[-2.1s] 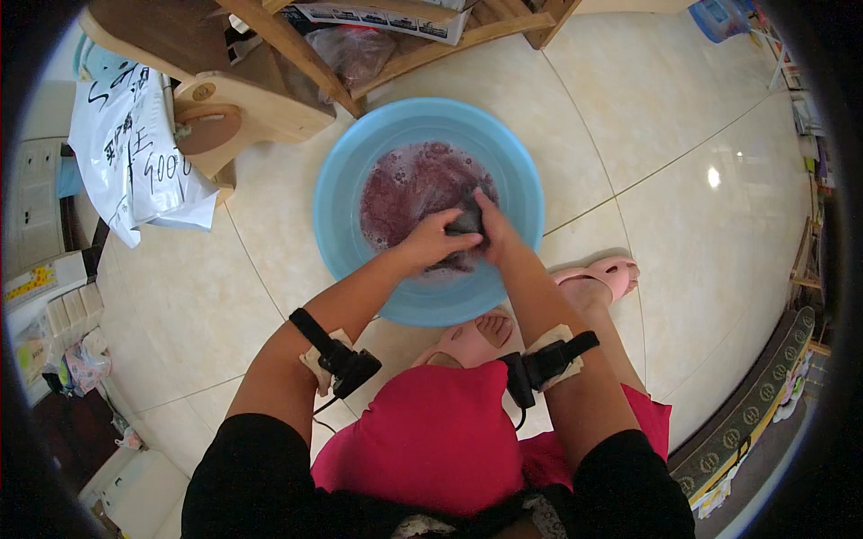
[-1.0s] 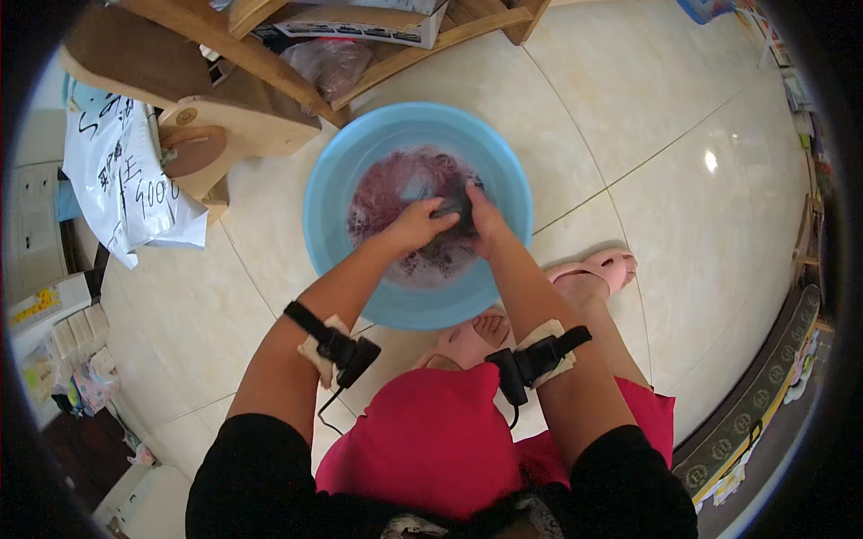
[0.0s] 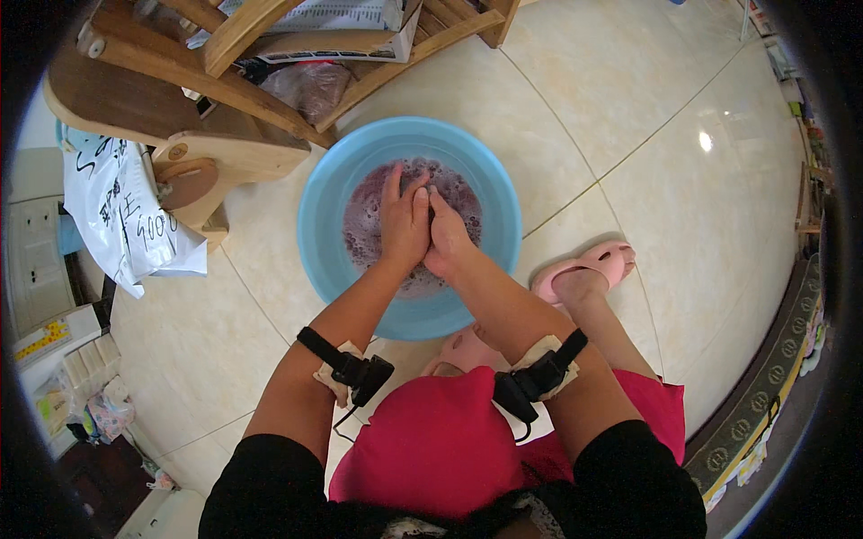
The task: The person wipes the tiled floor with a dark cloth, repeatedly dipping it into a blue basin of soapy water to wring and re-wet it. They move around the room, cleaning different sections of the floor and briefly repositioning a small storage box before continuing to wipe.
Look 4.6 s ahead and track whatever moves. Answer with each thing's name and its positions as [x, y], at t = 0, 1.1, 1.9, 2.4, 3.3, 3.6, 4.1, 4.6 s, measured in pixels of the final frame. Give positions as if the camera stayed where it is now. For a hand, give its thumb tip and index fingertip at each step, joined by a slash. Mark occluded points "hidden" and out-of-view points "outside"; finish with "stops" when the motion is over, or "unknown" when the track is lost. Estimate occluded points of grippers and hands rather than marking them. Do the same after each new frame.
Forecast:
dark gray cloth: [429, 213] hidden [400, 232] [392, 207] [466, 149] [719, 219] [736, 437] [701, 468]
left hand: [421, 192]/[418, 169] [393, 198]/[415, 196] [414, 263]/[393, 203] [365, 214]/[375, 198] [377, 133]/[403, 42] [718, 191]/[748, 149] [742, 444]/[744, 451] [711, 458]/[707, 467]
right hand: [433, 190]/[408, 191] [404, 206]/[404, 187] [408, 208]/[404, 203] [424, 198]/[401, 155] [536, 150]/[541, 88] [735, 241]/[750, 209] [741, 430]/[751, 425] [709, 470]/[714, 468]

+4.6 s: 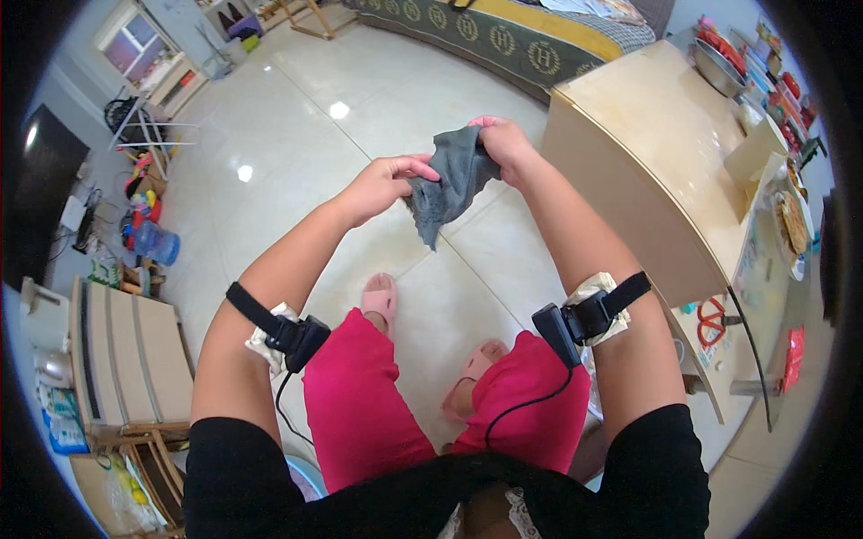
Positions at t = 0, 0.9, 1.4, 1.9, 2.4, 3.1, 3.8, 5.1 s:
dark gray cloth: [452, 179] [438, 224] [460, 199] [462, 200] [430, 134] [437, 166] [458, 271] [495, 142]
left hand: [406, 195]/[434, 180] [427, 196]/[417, 199] [452, 170]/[447, 175] [435, 178]/[432, 181] [410, 143]/[409, 142] [441, 166]/[443, 149] [446, 280]/[472, 269] [495, 152]/[496, 137]
right hand: [471, 137]/[459, 132] [444, 211]/[454, 217] [494, 215]/[488, 214] [501, 206]/[497, 203] [472, 143]/[466, 143] [519, 237]/[522, 231] [547, 288]/[551, 284] [535, 297]/[544, 290]

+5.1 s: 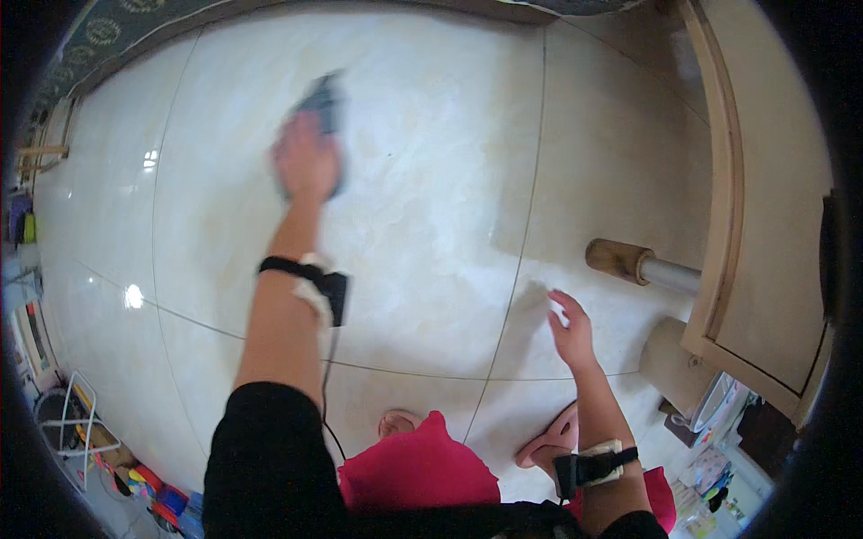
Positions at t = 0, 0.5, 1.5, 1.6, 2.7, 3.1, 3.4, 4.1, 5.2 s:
dark gray cloth: [317, 124] [439, 103] [579, 105] [604, 147] [542, 60] [568, 106] [564, 166] [573, 189] [640, 249]
left hand: [329, 138]/[312, 114] [468, 122]/[453, 88] [596, 128]/[595, 100] [618, 172]/[624, 148] [565, 70]/[557, 45] [576, 134]/[588, 110] [568, 207]/[587, 184] [558, 215]/[572, 182] [489, 173]/[496, 129]
right hand: [551, 315]/[553, 294] [494, 288]/[523, 226] [503, 293]/[527, 241] [502, 287]/[529, 241] [502, 307]/[528, 245] [504, 297]/[530, 233] [512, 286]/[520, 239] [594, 263]/[596, 247] [627, 235]/[651, 233]

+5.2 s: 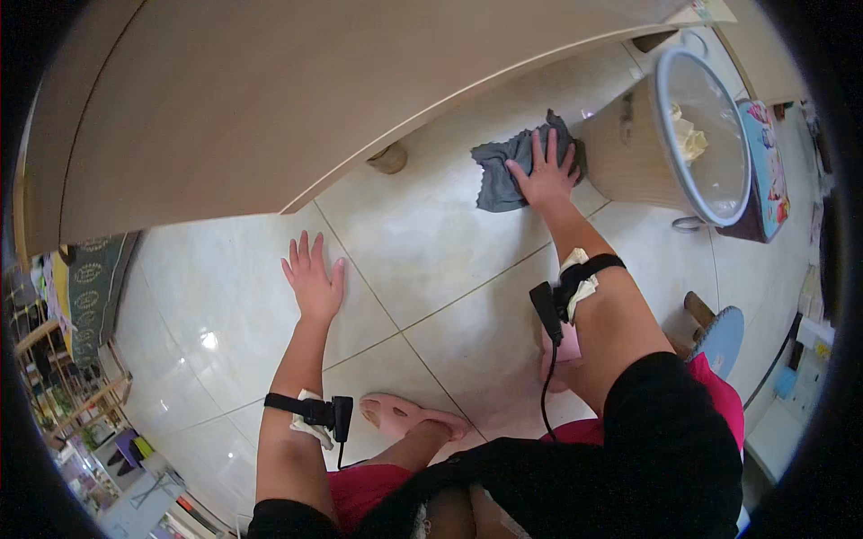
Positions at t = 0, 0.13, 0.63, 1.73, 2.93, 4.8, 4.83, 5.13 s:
dark gray cloth: [523, 166] [524, 160] [387, 288] [331, 232] [337, 122] outside outside outside
left hand: [340, 263]/[319, 236] [330, 262]/[308, 240] [330, 257]/[310, 243] [205, 341]/[193, 334] [179, 282]/[167, 269] [226, 273]/[209, 217] stops
right hand: [508, 163]/[534, 132] [483, 159]/[510, 124] [397, 329]/[366, 303] [293, 200]/[288, 182] [341, 136]/[332, 105] outside outside outside

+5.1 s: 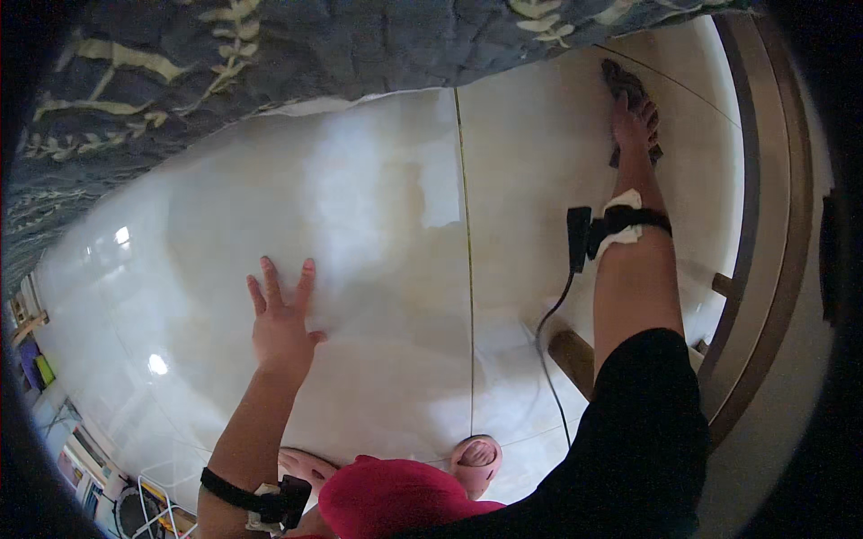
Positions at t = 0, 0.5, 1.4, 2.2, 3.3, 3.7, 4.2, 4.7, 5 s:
dark gray cloth: [628, 108] [593, 77] [430, 267] [434, 222] [485, 228] [368, 295] [500, 376] [554, 423] [580, 445]
left hand: [314, 336]/[308, 262] [314, 336]/[308, 257] [313, 315]/[305, 242] [301, 356]/[263, 309] [265, 343]/[222, 310] [253, 342]/[213, 309] [280, 317]/[250, 272] [303, 323]/[303, 276] [259, 346]/[246, 305]
right hand: [619, 95]/[647, 94] [566, 50]/[585, 36] [372, 278]/[368, 230] [375, 221]/[377, 174] [437, 222]/[447, 181] [356, 328]/[329, 306] [492, 382]/[495, 357] [563, 384]/[564, 375] [588, 448]/[585, 437]

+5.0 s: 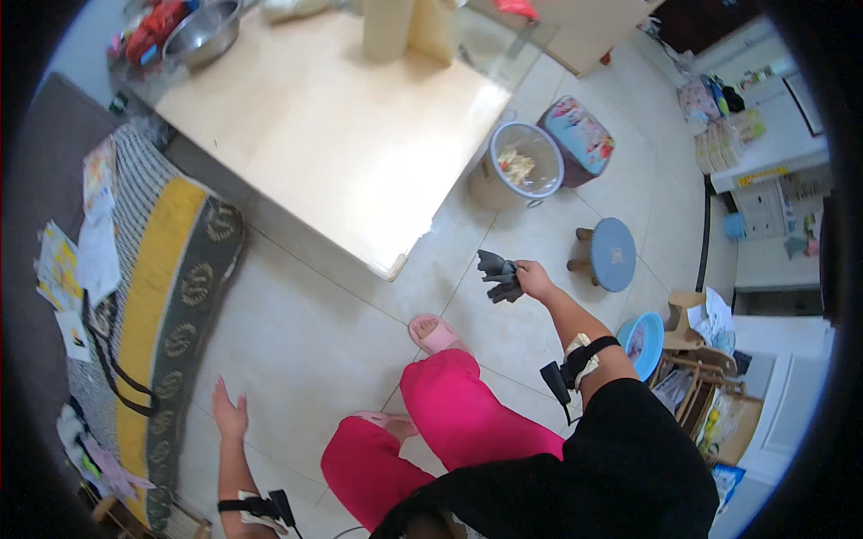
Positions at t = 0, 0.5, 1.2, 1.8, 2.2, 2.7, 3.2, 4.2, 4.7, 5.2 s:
dark gray cloth: [499, 275] [634, 247] [734, 248] [718, 331] [696, 345] [629, 338] [615, 350] [622, 346] [606, 341] [626, 345]
left hand: [242, 398]/[217, 376] [366, 425]/[338, 385] [704, 240]/[685, 233] [720, 316]/[715, 316] [708, 328]/[705, 329] [638, 319]/[638, 322] [620, 339]/[624, 344] [630, 357]/[624, 347] [614, 330]/[620, 337] [634, 353]/[629, 343]
right hand: [518, 271]/[509, 269] [654, 252]/[643, 234] [745, 248]/[729, 244] [723, 341]/[715, 343] [686, 368]/[681, 362] [623, 359]/[619, 354] [615, 354]/[601, 363] [624, 356]/[618, 348] [606, 350]/[593, 351] [620, 355]/[616, 345]

